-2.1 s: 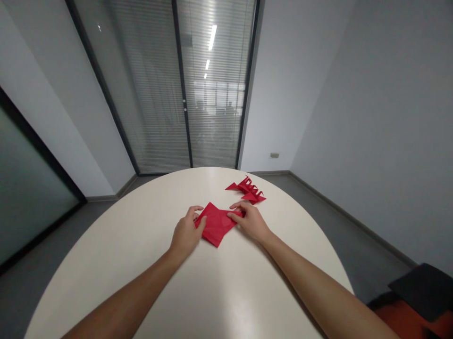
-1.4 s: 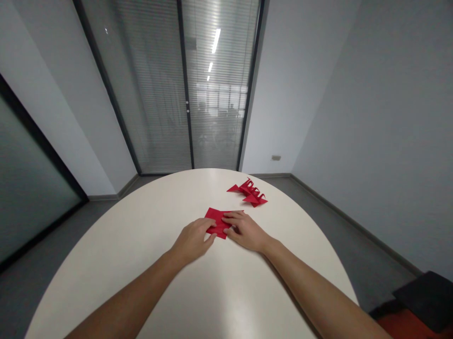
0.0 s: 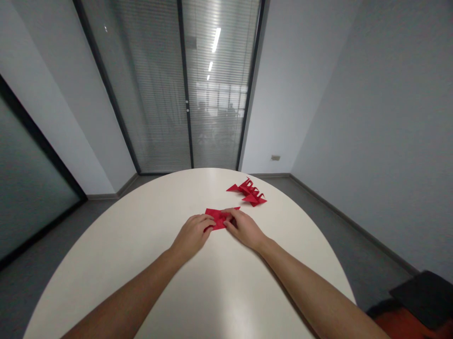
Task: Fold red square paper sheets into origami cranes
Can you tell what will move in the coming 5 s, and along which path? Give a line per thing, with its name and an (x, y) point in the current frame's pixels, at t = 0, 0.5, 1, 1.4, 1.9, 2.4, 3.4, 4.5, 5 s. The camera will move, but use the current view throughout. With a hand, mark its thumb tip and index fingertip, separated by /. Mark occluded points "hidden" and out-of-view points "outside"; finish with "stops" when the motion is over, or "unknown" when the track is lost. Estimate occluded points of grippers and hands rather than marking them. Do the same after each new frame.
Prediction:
left hand: (211, 227)/(217, 227) (214, 231)/(217, 230) (216, 241)/(227, 233) (211, 237)/(225, 231) (211, 239)/(223, 233) (212, 239)/(221, 236) (211, 243)/(217, 237) (209, 227)/(215, 226) (214, 231)/(216, 230)
right hand: (226, 223)/(222, 214) (222, 227)/(218, 223) (223, 232)/(219, 217) (219, 236)/(219, 215) (221, 240)/(219, 217) (222, 236)/(216, 225) (224, 236)/(220, 237) (225, 231)/(217, 227) (223, 236)/(216, 240)

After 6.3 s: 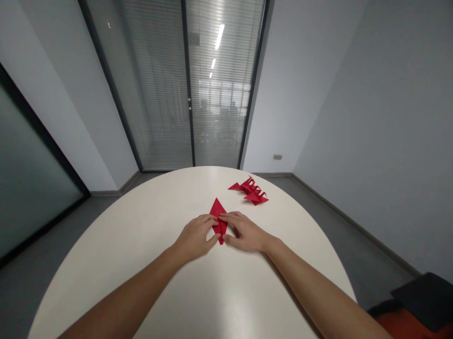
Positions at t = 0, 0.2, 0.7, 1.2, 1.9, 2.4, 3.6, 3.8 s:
partly folded red origami paper: (219, 219) (219, 220) (219, 219) (219, 222) (220, 225) (223, 228) (216, 229) (215, 230)
left hand: (217, 233)/(220, 227) (219, 234)/(221, 222) (220, 236)/(221, 216) (211, 231)/(218, 211) (210, 220)/(212, 221) (211, 220)/(213, 216) (206, 221)/(207, 220) (207, 219)/(205, 220)
right hand: (224, 238)/(217, 218) (224, 234)/(217, 215) (225, 228)/(220, 215) (232, 229)/(223, 220) (230, 223)/(230, 220) (229, 218)/(231, 218) (228, 222)/(228, 218) (226, 223)/(226, 219)

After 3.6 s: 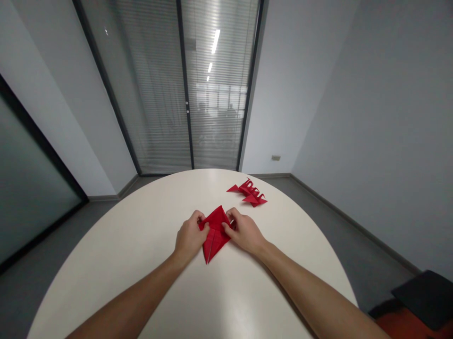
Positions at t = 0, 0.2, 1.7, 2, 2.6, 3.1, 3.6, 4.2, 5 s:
partly folded red origami paper: (214, 233) (213, 233) (224, 239) (224, 241) (219, 228) (224, 235) (224, 238) (228, 243) (218, 235)
left hand: (204, 224)/(205, 224) (205, 223)/(203, 224) (216, 225)/(219, 224) (215, 226)/(218, 226) (207, 223)/(207, 225) (214, 227)/(213, 230) (213, 226)/(212, 232) (216, 229)/(217, 233) (207, 224)/(205, 216)
right hand: (226, 225)/(226, 222) (224, 226)/(224, 222) (229, 211)/(227, 213) (226, 215)/(227, 215) (226, 220)/(228, 209) (227, 224)/(225, 222) (226, 222)/(225, 221) (225, 219)/(223, 218) (223, 234)/(219, 219)

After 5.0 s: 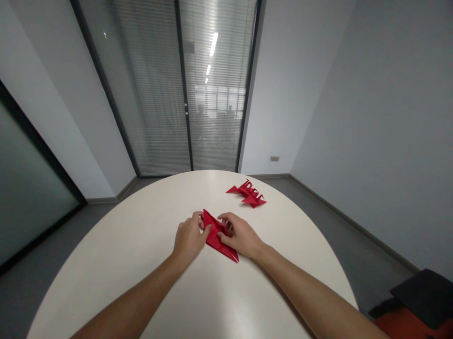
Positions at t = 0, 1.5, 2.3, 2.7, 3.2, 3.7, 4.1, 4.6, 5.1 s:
left hand: (206, 226)/(204, 217) (210, 234)/(216, 223) (221, 251)/(218, 225) (215, 242)/(218, 225) (211, 233)/(218, 232) (213, 233)/(216, 227) (213, 234)/(216, 233) (216, 236)/(218, 231) (212, 237)/(223, 233)
right hand: (222, 235)/(218, 220) (225, 244)/(211, 231) (232, 259)/(216, 243) (226, 254)/(215, 238) (229, 249)/(217, 236) (226, 237)/(219, 231) (225, 234)/(218, 229) (228, 232)/(218, 231) (227, 234)/(221, 235)

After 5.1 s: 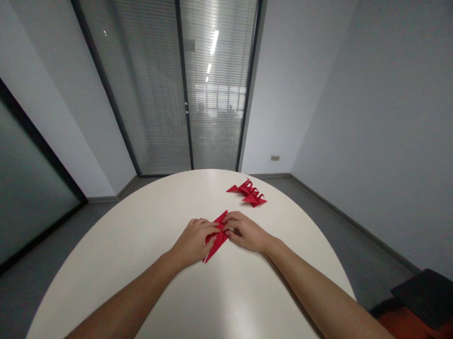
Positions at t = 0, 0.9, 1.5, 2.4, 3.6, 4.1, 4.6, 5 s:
left hand: (212, 236)/(223, 232) (219, 237)/(223, 231) (216, 233)/(221, 234) (214, 237)/(222, 234) (218, 241)/(223, 232) (215, 249)/(226, 234) (215, 245)/(224, 233) (216, 251)/(228, 239)

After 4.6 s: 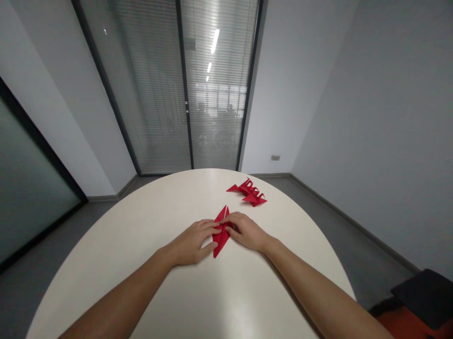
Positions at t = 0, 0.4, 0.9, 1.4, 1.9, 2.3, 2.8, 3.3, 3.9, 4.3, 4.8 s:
partly folded red origami paper: (222, 231) (221, 232) (222, 230) (221, 227) (220, 226) (219, 226) (220, 221) (220, 223) stops
left hand: (215, 244)/(224, 232) (216, 250)/(228, 238) (220, 257)/(228, 234) (215, 246)/(225, 234) (225, 258)/(223, 232) (222, 265)/(215, 239) (224, 249)/(223, 231) (216, 237)/(220, 227) (208, 228)/(216, 226) (213, 230)/(219, 227) (205, 226)/(213, 224)
right hand: (228, 228)/(220, 225) (227, 228)/(223, 225) (228, 228)/(223, 228) (224, 230)/(217, 226) (227, 234)/(217, 218) (225, 237)/(217, 217) (223, 233)/(220, 215) (223, 235)/(215, 220) stops

